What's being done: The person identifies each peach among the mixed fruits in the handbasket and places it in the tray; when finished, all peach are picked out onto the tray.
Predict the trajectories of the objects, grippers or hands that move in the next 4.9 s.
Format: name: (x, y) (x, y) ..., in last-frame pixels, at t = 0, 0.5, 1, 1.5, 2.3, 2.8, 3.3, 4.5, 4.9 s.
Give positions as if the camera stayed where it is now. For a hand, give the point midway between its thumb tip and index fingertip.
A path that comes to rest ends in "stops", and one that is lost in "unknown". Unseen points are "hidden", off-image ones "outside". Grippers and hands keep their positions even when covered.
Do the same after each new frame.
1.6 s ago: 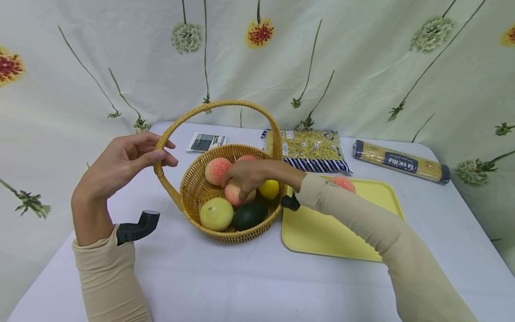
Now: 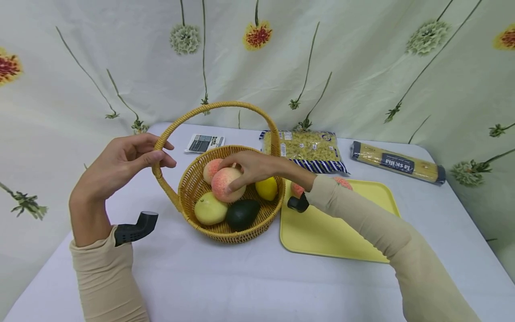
pink and yellow peach: (229, 185) (234, 183) (240, 188) (253, 187) (270, 187) (285, 189) (305, 186) (338, 182) (346, 181)
right hand: (213, 181) (219, 182) (226, 183) (238, 183) (258, 184) (273, 185) (293, 181) (326, 176) (334, 177)

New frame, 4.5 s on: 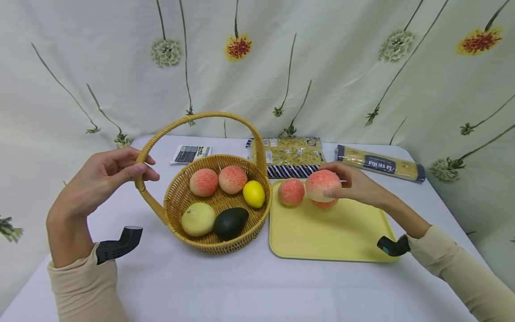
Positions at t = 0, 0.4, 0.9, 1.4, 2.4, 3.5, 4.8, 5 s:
pink and yellow peach: (323, 186) (331, 184) (338, 183) (347, 178) (357, 184) (355, 191) stops
right hand: (311, 181) (319, 181) (327, 179) (337, 173) (348, 180) (347, 187) stops

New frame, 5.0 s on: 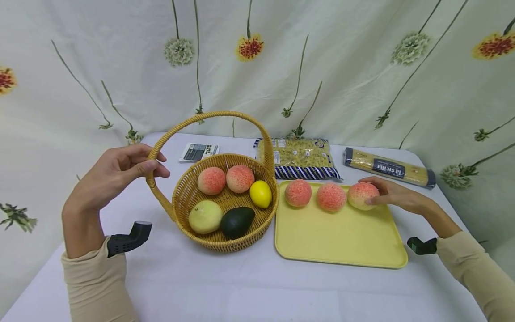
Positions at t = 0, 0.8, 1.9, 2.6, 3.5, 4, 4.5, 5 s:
right hand: (353, 191) (353, 182) (313, 168) (275, 172) (235, 170) (225, 168) unknown

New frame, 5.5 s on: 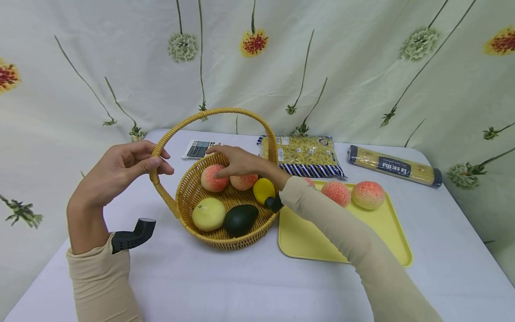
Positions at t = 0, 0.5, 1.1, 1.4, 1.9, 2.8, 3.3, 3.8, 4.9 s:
pink peach: (215, 178) (215, 178) (213, 185) (212, 186) (205, 184) (223, 185) (245, 195) (264, 198) (293, 201)
right hand: (200, 165) (200, 171) (202, 184) (200, 185) (194, 183) (209, 184) (229, 192) (250, 195) (279, 199)

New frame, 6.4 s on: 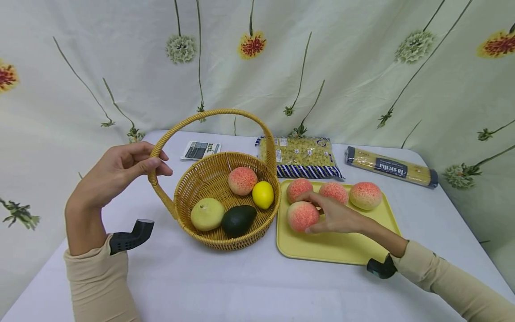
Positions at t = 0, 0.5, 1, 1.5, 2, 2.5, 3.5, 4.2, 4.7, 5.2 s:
right hand: (290, 217) (291, 218) (291, 221) (289, 220) (289, 220) (288, 220) (288, 220) (289, 219) (292, 214) (288, 199)

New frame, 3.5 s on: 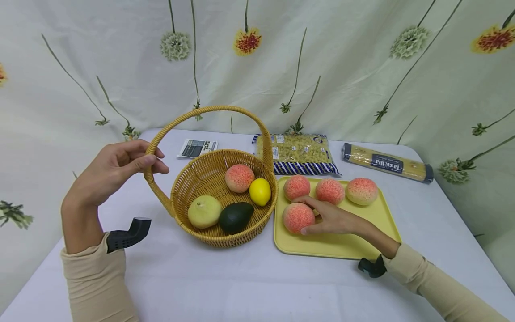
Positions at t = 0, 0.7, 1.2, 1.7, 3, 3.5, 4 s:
right hand: (285, 216) (286, 216) (289, 210) (285, 196) (223, 169) (214, 163) (213, 164)

